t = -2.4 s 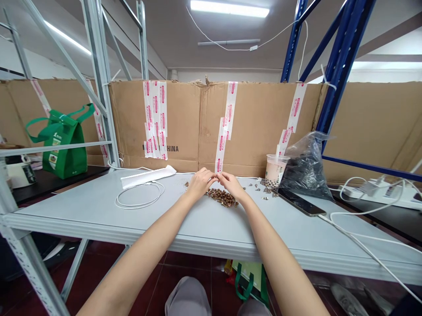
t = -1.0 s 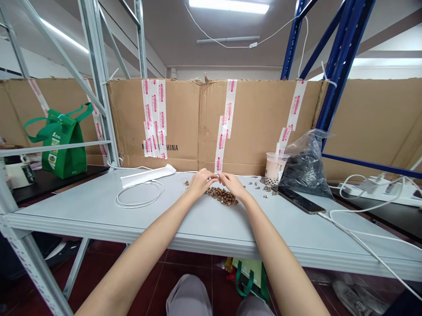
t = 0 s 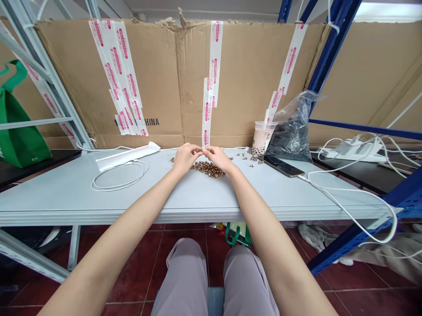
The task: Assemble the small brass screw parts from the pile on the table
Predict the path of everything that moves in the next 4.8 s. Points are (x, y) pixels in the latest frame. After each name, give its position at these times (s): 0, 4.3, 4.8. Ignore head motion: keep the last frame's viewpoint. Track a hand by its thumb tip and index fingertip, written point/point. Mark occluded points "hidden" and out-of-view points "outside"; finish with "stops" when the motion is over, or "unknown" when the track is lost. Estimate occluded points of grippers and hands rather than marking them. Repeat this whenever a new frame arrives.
right hand: (203, 148)/(206, 158) (196, 172)/(196, 171) (196, 172)/(196, 171)

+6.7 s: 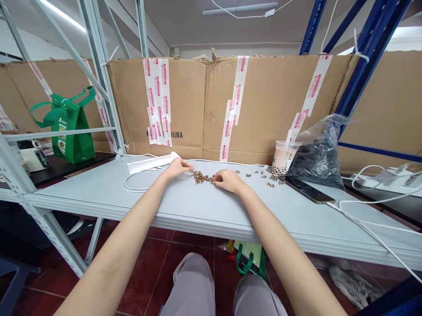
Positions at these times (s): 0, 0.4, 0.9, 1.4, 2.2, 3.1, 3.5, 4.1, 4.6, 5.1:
small brass screw: hidden hidden hidden hidden (188, 176) (212, 167) (217, 164) (218, 165) (220, 167) (223, 165)
small brass threaded sleeve: hidden hidden hidden hidden (214, 180) (216, 169) (221, 165) (223, 166) stops
left hand: (193, 170)/(193, 171) (192, 171)/(192, 172) (190, 166)/(191, 169) (193, 170)/(191, 171) (190, 178)/(189, 176) (214, 166)/(214, 168) (219, 164)/(219, 166) (221, 165)/(220, 164) (222, 166)/(222, 166) (223, 165)/(224, 167)
right hand: (217, 182)/(216, 183) (217, 182)/(216, 183) (217, 182)/(216, 183) (217, 182)/(216, 183) (217, 182)/(216, 183) (217, 171)/(218, 171) (221, 168)/(221, 168) (222, 166)/(222, 167) (222, 166)/(222, 169) (224, 163)/(224, 166)

